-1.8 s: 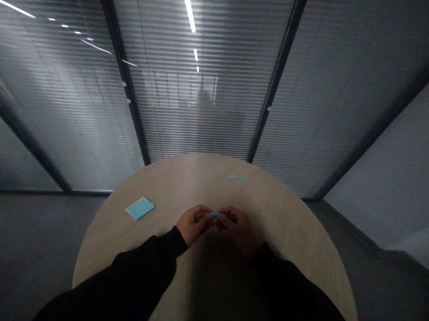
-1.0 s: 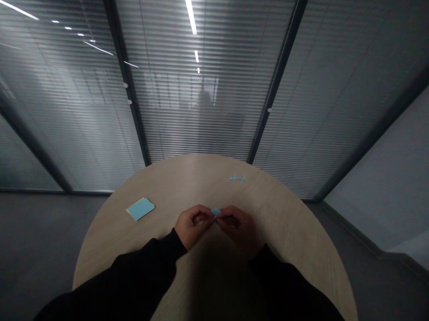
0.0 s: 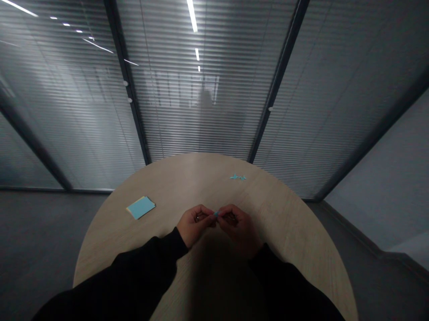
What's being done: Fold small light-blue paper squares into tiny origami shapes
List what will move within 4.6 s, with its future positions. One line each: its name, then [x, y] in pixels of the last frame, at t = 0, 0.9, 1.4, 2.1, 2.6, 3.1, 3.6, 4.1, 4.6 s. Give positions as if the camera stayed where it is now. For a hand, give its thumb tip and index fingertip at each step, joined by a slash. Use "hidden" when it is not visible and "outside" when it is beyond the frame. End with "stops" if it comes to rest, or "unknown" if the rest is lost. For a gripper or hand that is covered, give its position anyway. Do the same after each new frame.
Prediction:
right hand: [219, 219]/[221, 218] [218, 218]/[222, 210] [217, 218]/[218, 212] [217, 218]/[218, 216] [218, 220]/[220, 218] [220, 216]/[218, 212] [217, 217]/[215, 211] [216, 214]/[215, 217] [214, 216]/[214, 218]

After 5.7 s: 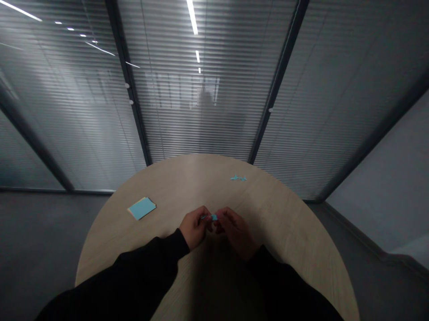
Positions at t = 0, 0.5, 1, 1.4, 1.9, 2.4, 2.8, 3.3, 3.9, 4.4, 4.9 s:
left hand: [212, 215]/[209, 223] [215, 215]/[217, 219] [215, 215]/[215, 213] [219, 220]/[215, 214] [215, 216]/[215, 216] [214, 216]/[216, 217] stops
right hand: [218, 212]/[217, 220] [219, 216]/[219, 214] [218, 216]/[219, 214] [218, 217]/[218, 215] [217, 218]/[219, 217] [219, 216]/[219, 217] [220, 218]/[220, 218] [218, 219]/[218, 219] [217, 219]/[216, 219] [217, 218]/[216, 218] [220, 221]/[219, 221]

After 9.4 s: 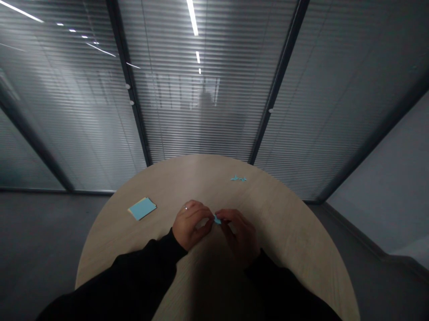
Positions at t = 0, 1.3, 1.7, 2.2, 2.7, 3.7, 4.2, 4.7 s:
folded light-blue paper: [217, 219] [215, 214] [214, 212] [212, 207] [214, 210] [216, 211] [218, 214] [216, 217]
right hand: [223, 221]/[217, 219] [219, 220]/[219, 222] [217, 218]/[217, 220] [218, 221]/[209, 214] [216, 217]/[215, 218] [218, 216]/[218, 222] [219, 213]/[219, 218] [217, 218]/[218, 222]

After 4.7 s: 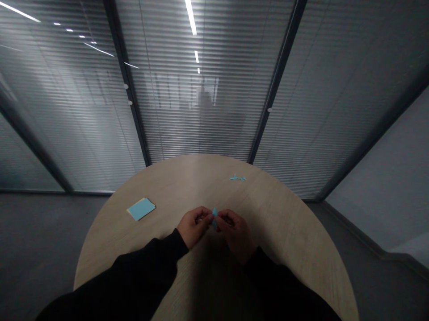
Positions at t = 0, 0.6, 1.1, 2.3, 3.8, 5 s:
left hand: [216, 217]/[214, 219] [216, 217]/[214, 210] stops
right hand: [216, 217]/[217, 221] [216, 215]/[218, 214] [217, 216]/[217, 207] [217, 215]/[214, 214] [219, 213]/[219, 211] [218, 214]/[216, 212]

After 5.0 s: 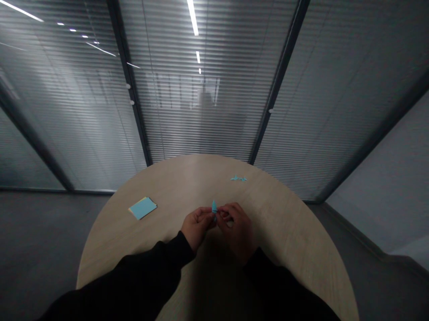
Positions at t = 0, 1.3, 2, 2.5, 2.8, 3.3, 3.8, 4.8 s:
left hand: [216, 214]/[214, 212] [217, 216]/[216, 215] [216, 214]/[216, 215] [219, 218]/[216, 215] [220, 219]/[215, 214] [223, 222]/[218, 217] [222, 220]/[218, 224] [218, 217]/[215, 212]
right hand: [219, 214]/[217, 212] [221, 219]/[216, 219] [220, 218]/[215, 217] [220, 218]/[219, 213] [219, 219]/[219, 219] [222, 214]/[219, 221] [220, 215]/[220, 221] [221, 215]/[220, 216]

